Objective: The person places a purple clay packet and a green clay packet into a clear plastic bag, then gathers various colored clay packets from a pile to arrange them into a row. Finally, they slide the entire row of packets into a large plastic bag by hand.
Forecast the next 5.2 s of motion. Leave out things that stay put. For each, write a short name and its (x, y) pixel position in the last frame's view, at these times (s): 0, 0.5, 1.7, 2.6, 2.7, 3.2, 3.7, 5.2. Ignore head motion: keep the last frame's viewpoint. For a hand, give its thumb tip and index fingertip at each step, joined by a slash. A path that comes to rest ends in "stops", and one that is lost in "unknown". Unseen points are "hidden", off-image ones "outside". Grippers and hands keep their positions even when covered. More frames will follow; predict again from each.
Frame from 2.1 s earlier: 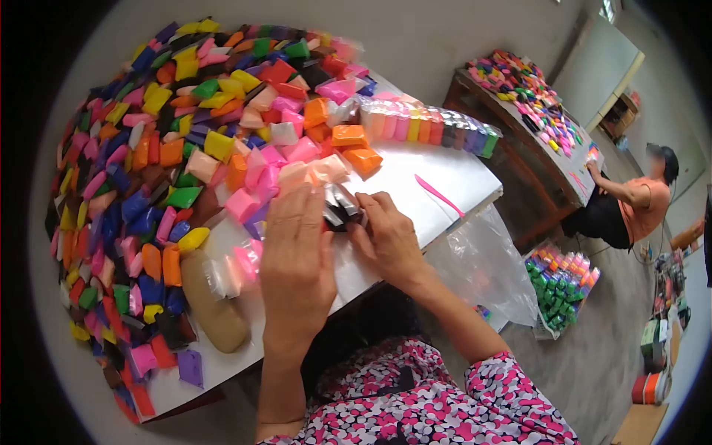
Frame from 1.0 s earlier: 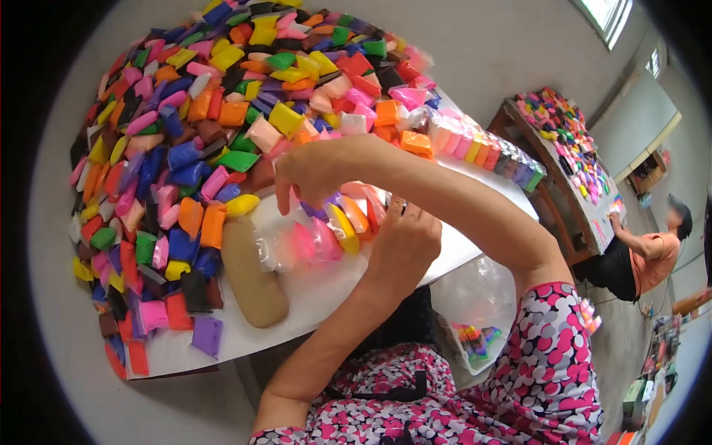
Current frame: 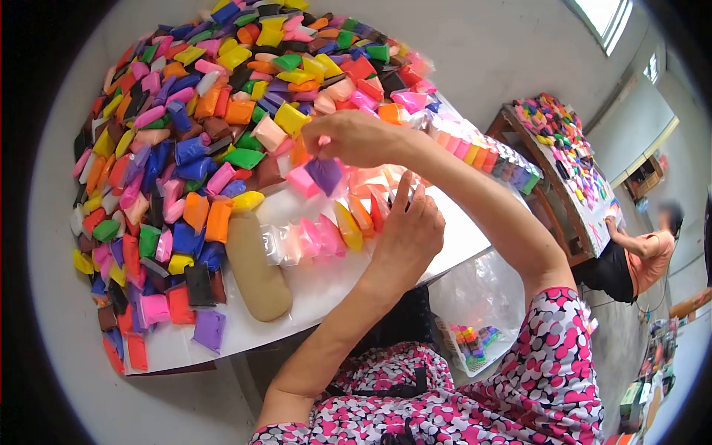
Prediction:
purple clay packet: (325, 175) (468, 209) (451, 280) stops
brown clay packet: (409, 196) (420, 207) (433, 208) (409, 199) (409, 201) (406, 202) (408, 204) (416, 204)
left hand: (427, 224)/(429, 213) (447, 286)/(447, 271) (435, 293)/(433, 291) stops
right hand: (322, 155)/(317, 152) (483, 196)/(481, 195) (424, 204)/(452, 205) (417, 220)/(413, 198) (417, 222)/(414, 191) (415, 223)/(404, 189) (411, 233)/(405, 204) (417, 230)/(425, 213)

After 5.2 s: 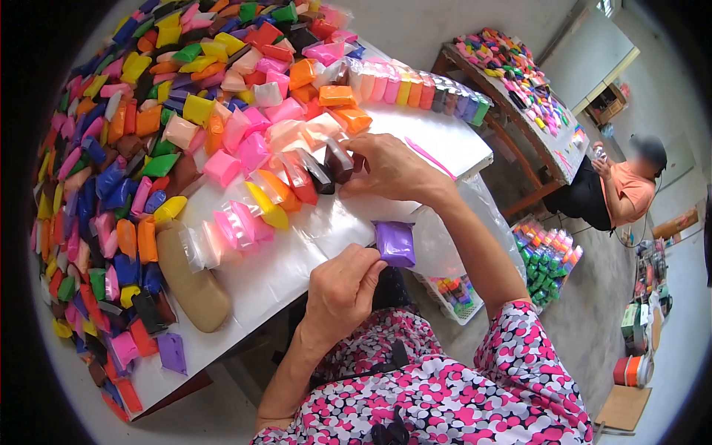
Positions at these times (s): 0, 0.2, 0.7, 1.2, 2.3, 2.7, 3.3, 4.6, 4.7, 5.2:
purple clay packet: (394, 243) (392, 237) (383, 225) (375, 219) (380, 226) (378, 228) (373, 228) (424, 223) (439, 211) (435, 168)
left hand: (380, 263)/(377, 260) (377, 257)/(374, 255) (364, 246)/(363, 245) (372, 241)/(366, 240) (365, 250)/(359, 253) (368, 255)/(363, 260) (369, 257)/(364, 260) (398, 255)/(401, 235) (404, 243)/(411, 213) (368, 156)/(367, 142)
right hand: (347, 189)/(354, 167) (355, 191)/(357, 166) (365, 146)/(362, 149) (406, 240)/(415, 225) (402, 244)/(411, 238) (403, 246)/(412, 239) (398, 244)/(405, 233) (445, 228)/(405, 196) (460, 221)/(422, 182) (432, 186)/(435, 137)

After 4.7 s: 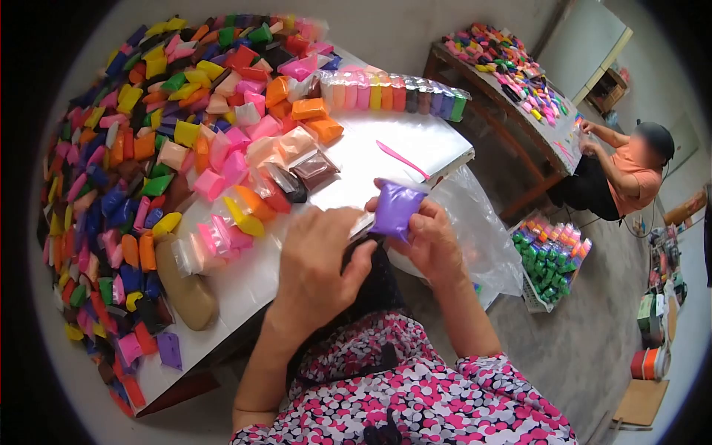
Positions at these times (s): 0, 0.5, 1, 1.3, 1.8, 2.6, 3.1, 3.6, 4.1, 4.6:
purple clay packet: (396, 210) (394, 168) (359, 161) (361, 163) (356, 162) (322, 159) (320, 163) (326, 173) (335, 171) (322, 178)
left hand: (358, 244)/(359, 214) (336, 163)/(336, 150) (335, 166)/(333, 150) (332, 171)/(336, 151) (325, 163)/(320, 153) (306, 179)/(304, 149) (318, 179)/(312, 128) (318, 186)/(317, 143) (322, 179)/(326, 143) (314, 174)/(316, 156)
right hand: (413, 219)/(382, 184) (389, 187)/(396, 138) (354, 177)/(359, 132) (359, 174)/(362, 135) (352, 173)/(354, 133) (327, 179)/(310, 149) (320, 185)/(313, 146) (329, 184)/(323, 160) (336, 183)/(333, 157) (326, 183)/(325, 164)

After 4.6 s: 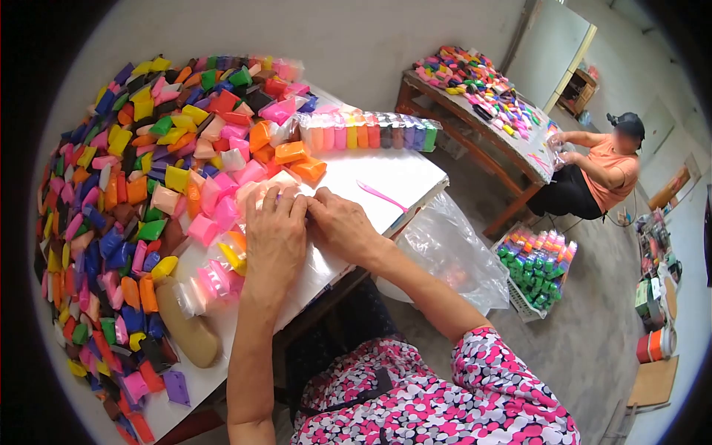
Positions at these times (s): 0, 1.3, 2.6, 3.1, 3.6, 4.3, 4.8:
purple clay packet: (308, 219) (298, 207) (300, 205) (304, 200) (296, 205) (304, 210) (310, 214)
left hand: (301, 218)/(301, 200) (276, 238)/(274, 186) (300, 297)/(302, 291) (301, 298)/(302, 291) (303, 302)/(303, 293) (309, 212)/(305, 188) (306, 216)/(302, 191)
right hand: (312, 224)/(310, 206) (314, 224)/(309, 195) (341, 211)/(337, 197) (325, 221)/(316, 195) (319, 225)/(308, 200) (316, 226)/(313, 211) (316, 226)/(314, 212)

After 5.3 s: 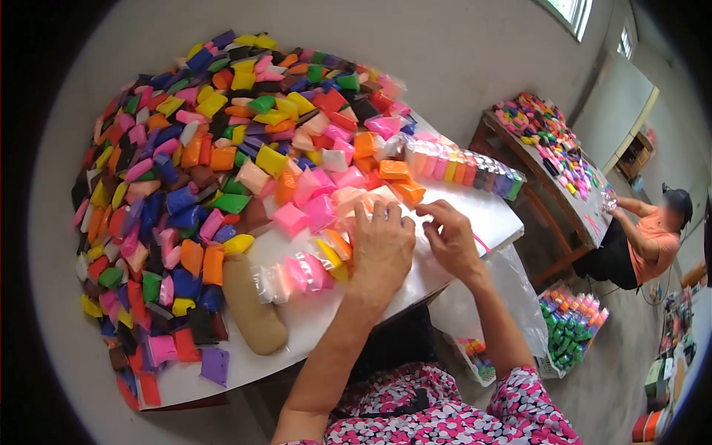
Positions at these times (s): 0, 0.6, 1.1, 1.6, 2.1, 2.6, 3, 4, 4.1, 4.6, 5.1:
brownish-black clay packet: (308, 117) (308, 117) (309, 112) (311, 108) (312, 105) (310, 135) (313, 139) hidden hidden (316, 139) (316, 139)
blue clay packet: hidden hidden hidden hidden hidden hidden hidden hidden hidden (181, 136) (470, 264)
left hand: (407, 235)/(401, 221) (407, 231)/(403, 221) (408, 232)/(404, 220) (410, 229)/(414, 211) (406, 233)/(405, 220) (408, 233)/(407, 221) (409, 232)/(409, 217) (407, 230)/(402, 215) (408, 232)/(403, 213) (414, 233)/(412, 212) (446, 317)/(424, 293)
right hand: (426, 227)/(417, 210) (333, 154)/(327, 152) (311, 124)/(303, 121) (305, 121)/(302, 117) (321, 91)/(323, 95) (316, 121)/(321, 124) (323, 124)/(324, 120) (235, 127)/(236, 118) (196, 132)/(204, 122) (181, 133)/(193, 127) (479, 240)/(470, 246)

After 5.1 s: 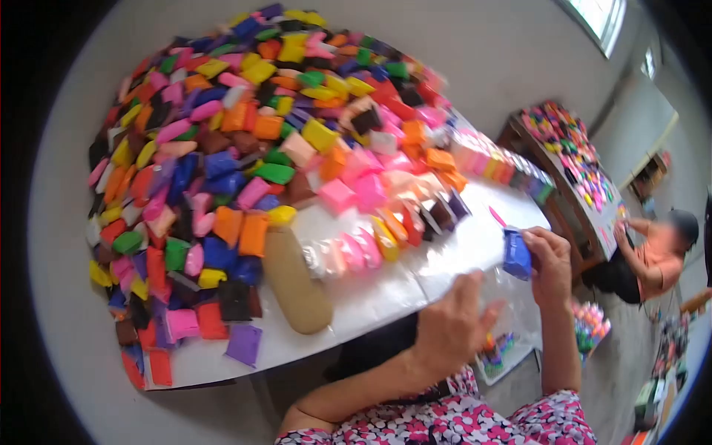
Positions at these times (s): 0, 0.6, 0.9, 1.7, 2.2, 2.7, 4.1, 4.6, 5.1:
purple clay packet: (456, 205) (456, 205) (456, 205) (456, 205) (456, 205) (456, 205) (442, 216) stops
blue clay packet: (516, 254) (500, 287) (485, 277) (477, 291) (479, 291) (519, 261) (484, 208) (461, 206) (461, 205)
left hand: (497, 300)/(481, 276) (488, 301)/(486, 297) (472, 290)/(465, 297) (465, 299)/(459, 304) (459, 309)/(469, 298) (491, 261)/(503, 239) (454, 222)/(458, 207) (452, 221)/(454, 197) (448, 230)/(448, 191)
right hand: (526, 232)/(516, 237) (507, 265)/(501, 270) (512, 263)/(505, 264) (488, 303)/(495, 306) (500, 305)/(500, 287) (522, 272)/(513, 238) (484, 222)/(483, 190) (460, 220)/(459, 183) (464, 222)/(463, 183)

